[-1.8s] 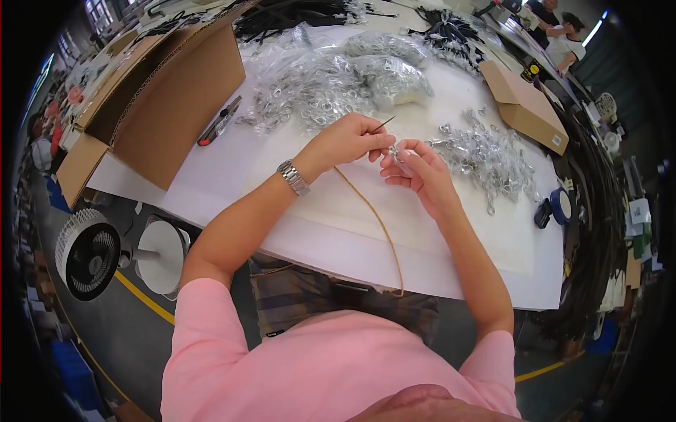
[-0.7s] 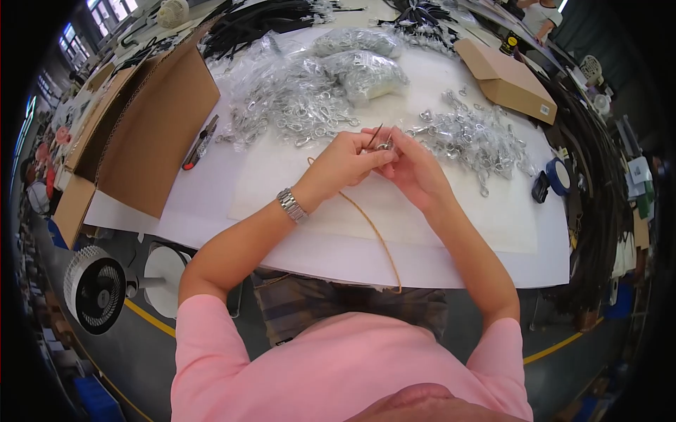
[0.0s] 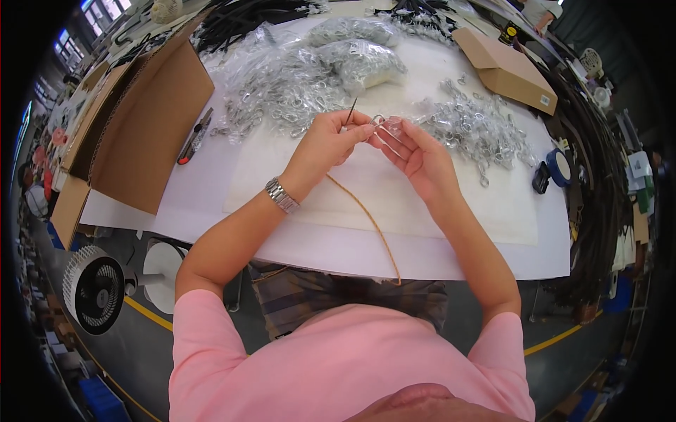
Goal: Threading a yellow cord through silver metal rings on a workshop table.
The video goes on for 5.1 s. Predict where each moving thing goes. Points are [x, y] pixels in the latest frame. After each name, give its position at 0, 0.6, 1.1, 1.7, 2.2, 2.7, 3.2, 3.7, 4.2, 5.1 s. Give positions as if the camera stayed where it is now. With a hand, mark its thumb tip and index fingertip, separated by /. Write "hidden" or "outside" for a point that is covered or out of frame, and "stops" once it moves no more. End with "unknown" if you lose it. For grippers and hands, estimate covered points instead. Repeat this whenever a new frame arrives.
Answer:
awl with yellow handle: [345, 123] [353, 129] [353, 128] [341, 117] [357, 131] [348, 120] [363, 136] [320, 118] [320, 113] [341, 115]
silver snap hook with plastic sleeve: [379, 123] [385, 134] [385, 131] [383, 140] [376, 145] [372, 133] [382, 133] [417, 121] hidden hidden
silver snap hook with plastic sleeve: hidden hidden hidden hidden hidden hidden hidden [327, 119] [337, 133] [375, 129]
left hand: [375, 128]/[376, 127] [379, 139]/[380, 133] [379, 133]/[377, 115] [369, 119]/[376, 118] [375, 136]/[375, 135] [351, 115]/[364, 111] [375, 142]/[389, 137] [322, 124]/[320, 117] [342, 116]/[334, 116] [366, 114]/[366, 123]

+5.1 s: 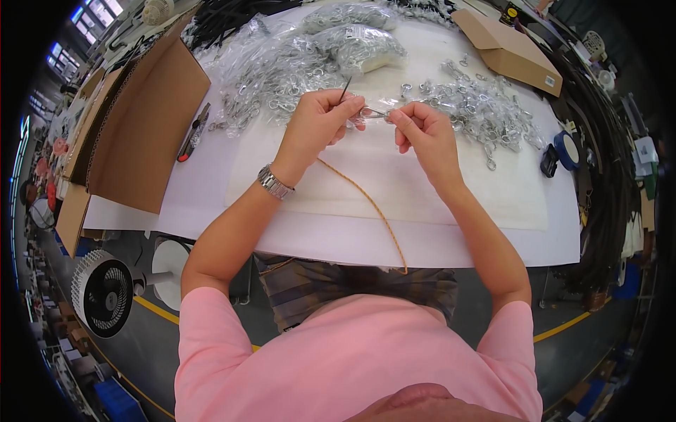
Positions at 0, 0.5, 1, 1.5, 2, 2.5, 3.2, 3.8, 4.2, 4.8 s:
awl with yellow handle: [339, 102] [359, 120] [357, 115] [362, 124] [350, 115] [354, 117] [353, 117] [351, 113] [355, 115] [360, 112]
silver snap hook with plastic sleeve: [375, 114] [396, 120] [391, 112] [394, 118] [384, 113] [376, 123] [388, 114] [379, 145] [376, 138] [373, 125]
left hand: [364, 99]/[366, 109] [383, 124]/[388, 132] [382, 119]/[385, 125] [389, 129]/[390, 131] [379, 119]/[382, 119] [382, 127]/[379, 127] [382, 119]/[387, 104] [374, 109]/[385, 113] [376, 118]/[369, 122] [356, 109]/[365, 103]
right hand: [394, 111]/[392, 123] [406, 104]/[411, 118] [409, 100]/[389, 103] [415, 100]/[392, 97] [410, 103]/[388, 105] [419, 99]/[392, 103] [404, 106]/[379, 104] [383, 129]/[372, 145] [379, 132]/[367, 141] [380, 131]/[375, 146]

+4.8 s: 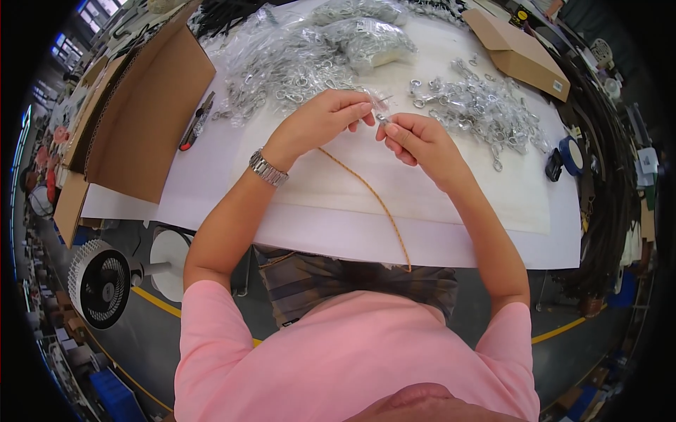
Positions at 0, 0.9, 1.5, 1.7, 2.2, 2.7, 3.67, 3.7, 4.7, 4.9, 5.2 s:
awl with yellow handle: [368, 105] [339, 90] [349, 105] [356, 105] [355, 114] [353, 126] [363, 117] [361, 115] [348, 110] [349, 104] [347, 103]
silver snap hook with plastic sleeve: hidden [353, 114] [373, 126] [383, 125] [375, 129] [382, 149] [387, 147] [387, 145] [372, 117] [382, 117] [386, 111]
left hand: [364, 103]/[374, 97] [353, 100]/[360, 86] [362, 112]/[366, 107] [370, 114]/[372, 113] [377, 119]/[377, 121] [377, 124]/[356, 135] [385, 117]/[368, 125] [386, 114]/[370, 125] [380, 112]/[380, 115] [380, 105]/[381, 109] [378, 101]/[379, 103]
right hand: [389, 126]/[383, 141] [434, 92]/[418, 91] [383, 129]/[389, 105] [381, 134]/[383, 137] [378, 130]/[374, 140] [384, 130]/[371, 135] [386, 129]/[377, 142] [387, 128]/[378, 141] [423, 99]/[401, 103] [426, 97]/[405, 102] [423, 99]/[399, 101]

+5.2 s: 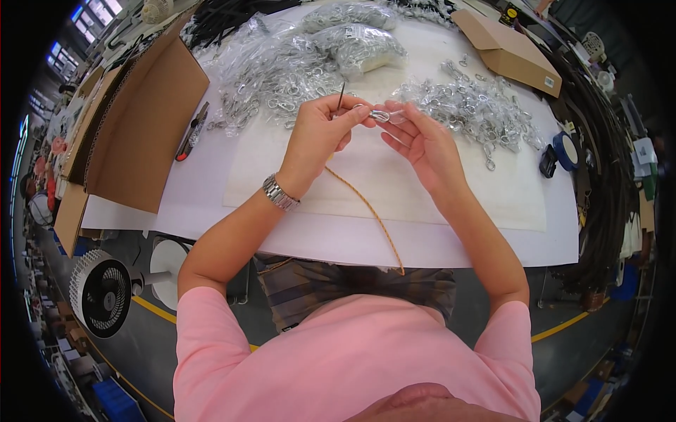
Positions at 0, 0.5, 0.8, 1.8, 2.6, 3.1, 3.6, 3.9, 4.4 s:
awl with yellow handle: [338, 109] [341, 116] [350, 120] [345, 113] [368, 127] [319, 98] [336, 111] [343, 124] [336, 105]
yellow braided cord: [370, 207] [370, 208] [367, 204] [366, 204] [370, 209] [351, 205] stops
silver snap hook with plastic sleeve: [377, 115] [379, 112] [382, 113] [380, 141] [382, 125] hidden hidden hidden hidden
left hand: [368, 106]/[370, 108] [368, 110]/[366, 106] [375, 116]/[369, 118] [374, 119]/[376, 119] [377, 131]/[395, 120] [332, 99]/[338, 89] [326, 118]/[330, 110] [337, 128]/[348, 121] [350, 118]/[352, 115]
right hand: [413, 102]/[390, 105] [410, 107]/[385, 103] [400, 111]/[378, 108] [386, 122]/[370, 131] [384, 127]/[373, 131] [433, 98]/[414, 95] [392, 126]/[380, 123] [398, 119]/[393, 109] [384, 132]/[381, 124]

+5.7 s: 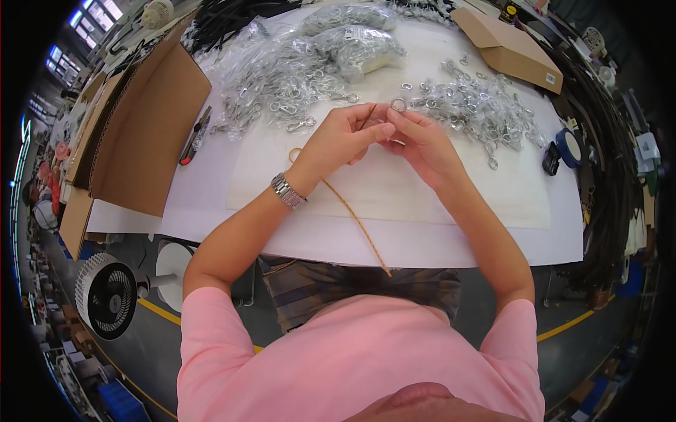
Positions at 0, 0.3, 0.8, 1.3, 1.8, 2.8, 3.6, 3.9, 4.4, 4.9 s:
awl with yellow handle: [363, 124] [363, 133] [362, 132] [350, 119] [338, 119] [344, 116] [361, 121] [372, 127] [345, 105] [350, 114]
yellow braided cord: [355, 216] [355, 218] [354, 218] [355, 217] [356, 216] [355, 213] [355, 213] [358, 217] [352, 215] [336, 216]
silver snap hook with plastic sleeve: [397, 109] [391, 124] [392, 126] [368, 122] [380, 118] [380, 140] [374, 125] [380, 119] [415, 103] hidden
left hand: [388, 125]/[388, 129] [389, 138]/[393, 146] [387, 136]/[387, 144] [379, 121]/[382, 130] [371, 115]/[376, 112] [374, 121]/[375, 123] [366, 121]/[382, 115] [376, 131]/[393, 123] [353, 110]/[361, 98] [349, 119]/[346, 112]
right hand: [398, 106]/[382, 111] [401, 107]/[377, 116] [419, 99]/[396, 100] [416, 103]/[396, 104] [412, 106]/[391, 104] [385, 126]/[372, 138] [382, 129]/[379, 144] [388, 125]/[380, 140] [421, 100]/[407, 104] [406, 112]/[395, 106]

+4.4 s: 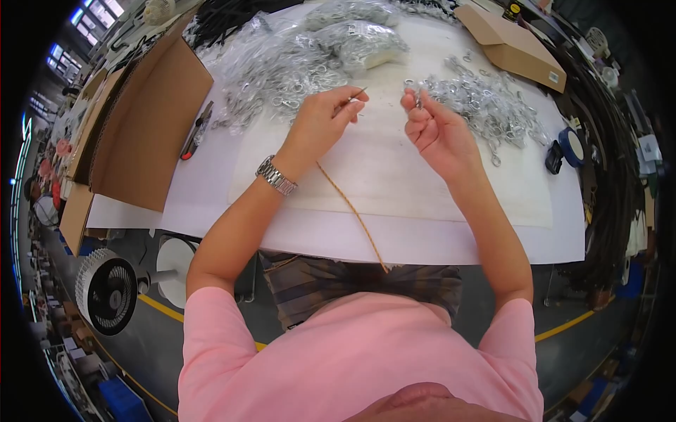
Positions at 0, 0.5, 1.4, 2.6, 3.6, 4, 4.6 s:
awl with yellow handle: [348, 100] [352, 110] [355, 111] [358, 125] [326, 111] [347, 116] [336, 117]
yellow braided cord: [354, 211] [338, 212] [331, 209] [338, 217] [333, 214] [337, 219] [330, 212]
silver snap hook with plastic sleeve: hidden [364, 108] [382, 117] [392, 123] [378, 111] [386, 114] [378, 125]
left hand: [356, 106]/[363, 94] [351, 115]/[349, 108] [375, 111]/[373, 123] [388, 125]/[393, 137] [367, 104]/[372, 104] [379, 113]/[371, 110] [370, 109]/[380, 116]
right hand: [424, 96]/[409, 100] [408, 108]/[397, 102] [391, 111]/[387, 122] [418, 90]/[410, 105] [412, 100]/[392, 105] [410, 105]/[388, 105] [389, 115]/[374, 104]

